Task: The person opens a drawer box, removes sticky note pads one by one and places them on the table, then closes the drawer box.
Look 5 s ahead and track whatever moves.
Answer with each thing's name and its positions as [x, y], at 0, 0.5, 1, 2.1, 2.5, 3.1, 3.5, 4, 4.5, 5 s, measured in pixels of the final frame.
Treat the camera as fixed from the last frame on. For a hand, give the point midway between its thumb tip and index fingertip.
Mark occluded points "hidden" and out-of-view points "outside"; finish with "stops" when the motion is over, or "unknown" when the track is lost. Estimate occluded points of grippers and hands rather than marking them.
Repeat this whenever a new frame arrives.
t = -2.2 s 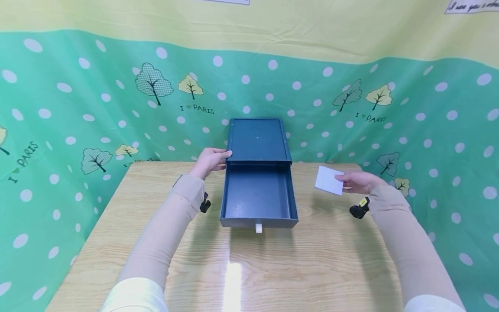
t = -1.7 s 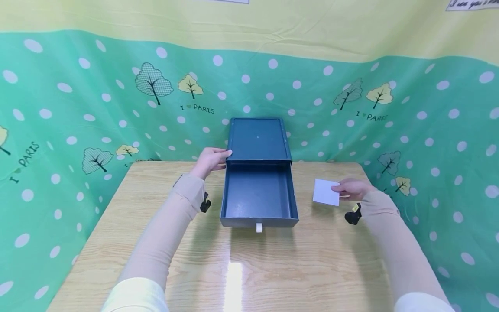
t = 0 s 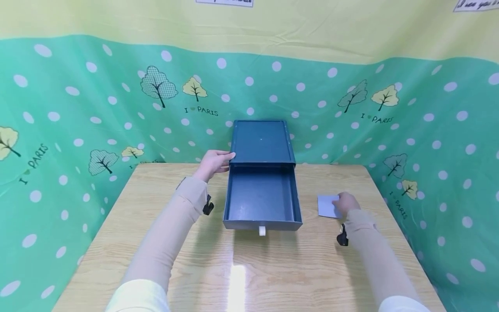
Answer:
right hand: [336, 200] [335, 201] [333, 200] [333, 199] [335, 198] [341, 193] [345, 191] [344, 185] [338, 180] [328, 179]

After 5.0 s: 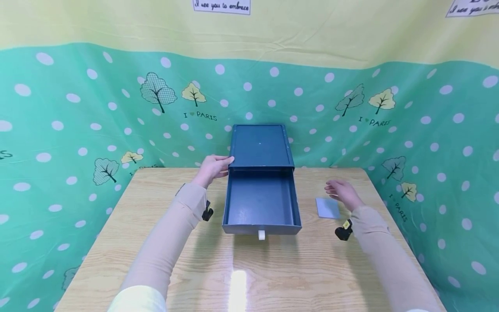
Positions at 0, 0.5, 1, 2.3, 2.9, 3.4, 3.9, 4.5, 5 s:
right hand: [327, 182] [320, 177] [312, 173] [285, 179] [267, 201] [261, 227] [257, 247] [256, 254] [255, 250]

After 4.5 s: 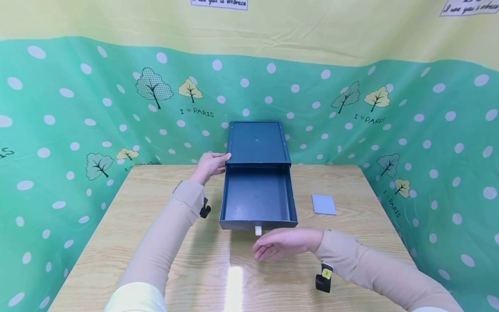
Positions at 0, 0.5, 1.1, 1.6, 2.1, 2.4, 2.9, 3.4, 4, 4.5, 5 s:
right hand: [254, 250] [252, 245] [248, 242] [248, 241] [248, 239] [248, 239] [249, 239] [249, 236] [251, 233] [251, 231] [251, 226]

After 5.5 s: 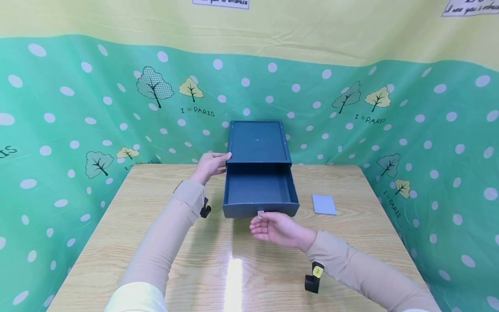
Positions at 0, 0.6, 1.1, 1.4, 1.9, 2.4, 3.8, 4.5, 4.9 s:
right hand: [252, 220] [252, 216] [251, 213] [250, 211] [251, 210] [251, 208] [252, 201] [252, 198] [252, 196]

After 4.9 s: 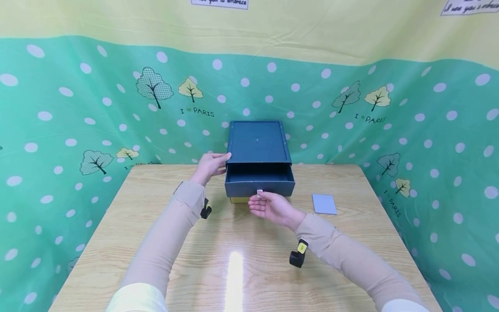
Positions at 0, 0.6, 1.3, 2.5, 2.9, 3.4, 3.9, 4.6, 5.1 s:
right hand: [252, 196] [251, 193] [251, 189] [252, 184] [252, 182] [251, 180] [251, 179] [251, 177] [251, 175]

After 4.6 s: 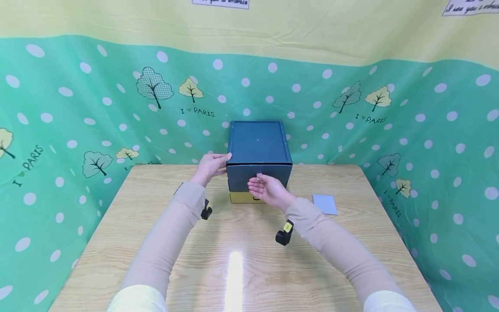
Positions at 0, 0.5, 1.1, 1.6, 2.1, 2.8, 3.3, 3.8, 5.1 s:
right hand: [252, 178] [251, 175] [251, 175] [251, 175] [254, 177] [258, 184] [261, 193] [259, 194] [253, 191]

